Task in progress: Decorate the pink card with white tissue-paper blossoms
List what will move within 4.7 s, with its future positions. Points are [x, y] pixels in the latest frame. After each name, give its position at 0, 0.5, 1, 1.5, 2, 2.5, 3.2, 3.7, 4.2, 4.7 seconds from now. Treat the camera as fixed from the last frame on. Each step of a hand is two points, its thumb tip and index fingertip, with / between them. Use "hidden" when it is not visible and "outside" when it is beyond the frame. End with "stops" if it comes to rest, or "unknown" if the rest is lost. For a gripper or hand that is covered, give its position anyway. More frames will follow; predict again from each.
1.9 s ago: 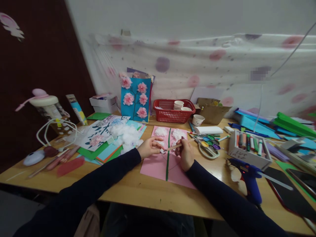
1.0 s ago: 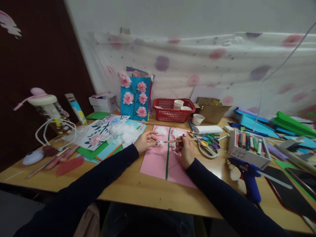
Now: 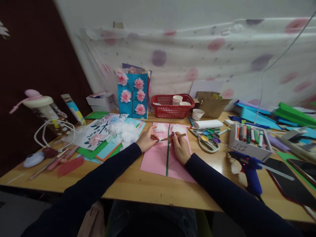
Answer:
white tissue-paper petal: hidden hidden hidden hidden [140, 140] [140, 141] [146, 129] [156, 151] [157, 153] [158, 153]
left hand: [157, 142]/[158, 128] [157, 141]/[158, 128] [153, 140]/[155, 128] [146, 139]/[154, 130] [138, 134]/[141, 134] [142, 139]/[142, 138] [146, 132]/[144, 125] [159, 151]/[159, 144] [159, 154]/[161, 143] [160, 154]/[162, 143]
right hand: [174, 134]/[170, 139] [170, 136]/[167, 141] [166, 136]/[166, 142] [177, 132]/[173, 138] [179, 132]/[176, 137] [176, 132]/[173, 138] [179, 131]/[175, 137] [174, 135]/[170, 142] stops

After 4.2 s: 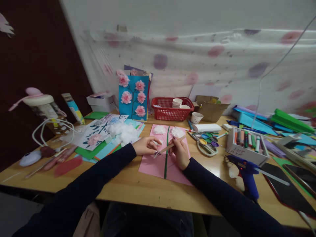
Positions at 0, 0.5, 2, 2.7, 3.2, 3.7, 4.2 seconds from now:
rose-gold tweezers: [171, 145] [171, 145] [171, 145] [171, 141] [168, 140] [170, 141] [166, 141]
white tissue-paper petal: [156, 155] [157, 155] [157, 152] [154, 143] stops
left hand: [158, 156]/[160, 145] [159, 156]/[161, 145] [158, 154]/[160, 142] [152, 139]/[147, 127] [154, 144]/[152, 128] [154, 144]/[153, 126] [154, 143]/[154, 127]

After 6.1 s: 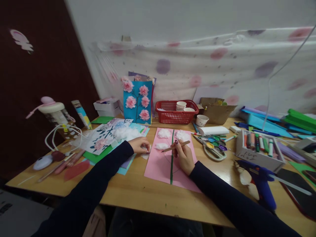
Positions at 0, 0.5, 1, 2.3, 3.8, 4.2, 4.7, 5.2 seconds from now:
white tissue-paper petal: [148, 151] [150, 148] [159, 152] [160, 152] [160, 147] stops
left hand: [148, 153]/[148, 152] [152, 146]/[149, 145] [162, 152]/[159, 145] [163, 149]/[161, 143] [161, 150]/[158, 141] [158, 148]/[155, 138] [157, 147]/[155, 137] [155, 149]/[156, 138]
right hand: [177, 142]/[172, 148] [177, 142]/[172, 147] [175, 144]/[171, 149] [179, 141]/[176, 147] [182, 138]/[178, 144] [178, 140]/[175, 146] [173, 142]/[170, 147] [172, 142]/[170, 145]

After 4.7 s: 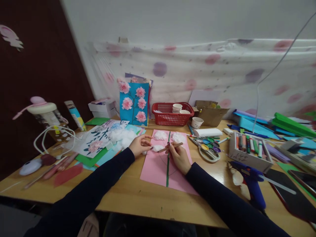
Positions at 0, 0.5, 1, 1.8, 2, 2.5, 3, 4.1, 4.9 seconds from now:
rose-gold tweezers: [170, 147] [168, 147] [167, 148] [165, 150] [164, 150] [164, 150] [172, 147] [172, 147] [168, 152]
white tissue-paper petal: hidden hidden hidden hidden hidden hidden hidden [139, 135] [155, 158]
left hand: [153, 149]/[151, 140] [151, 151]/[153, 140] [152, 148]/[158, 137] [154, 155]/[156, 138] [154, 161]/[154, 139] [153, 161]/[154, 140] [146, 142]/[147, 136] [140, 134]/[136, 133] [154, 159]/[158, 150]
right hand: [169, 144]/[167, 149] [168, 144]/[166, 147] [169, 144]/[166, 148] [165, 147]/[163, 152] [164, 148]/[163, 153] [163, 148]/[162, 153] [173, 142]/[169, 147] [174, 141]/[171, 146] [168, 146]/[166, 152]

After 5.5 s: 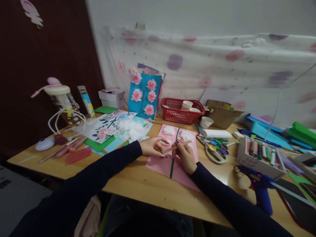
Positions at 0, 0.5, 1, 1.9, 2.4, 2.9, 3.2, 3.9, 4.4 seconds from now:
rose-gold tweezers: [177, 147] [179, 146] [178, 147] [177, 142] [181, 141] [183, 142] [180, 143] [176, 142] [181, 142]
white tissue-paper petal: [163, 153] [164, 152] [162, 153] [163, 143] [168, 144] stops
left hand: [165, 159]/[168, 146] [164, 156]/[167, 144] [165, 156]/[167, 143] [161, 143]/[160, 134] [165, 144]/[169, 135] stops
right hand: [178, 141]/[174, 147] [183, 139]/[179, 144] [182, 141]/[178, 146] [187, 137]/[181, 142] [183, 137]/[178, 142] [186, 137]/[180, 143] [183, 138]/[178, 144] [176, 139]/[175, 146] [182, 138]/[178, 144]

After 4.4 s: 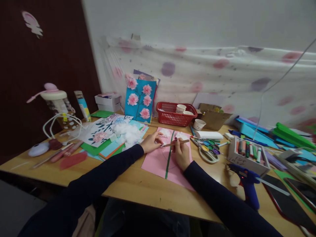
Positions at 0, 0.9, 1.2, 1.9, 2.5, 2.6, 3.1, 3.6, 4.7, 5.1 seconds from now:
white tissue-paper petal: hidden [126, 150] [126, 150] [162, 154] [160, 155] [159, 155] [161, 156] [163, 156] [162, 155] [161, 155]
left hand: [161, 145]/[163, 136] [127, 146]/[126, 143] [125, 149]/[122, 148] [162, 156]/[163, 146] [160, 155]/[164, 148] [159, 155]/[164, 149] [162, 157]/[163, 149] [163, 153]/[163, 150] [163, 156]/[164, 150] [163, 153]/[164, 151]

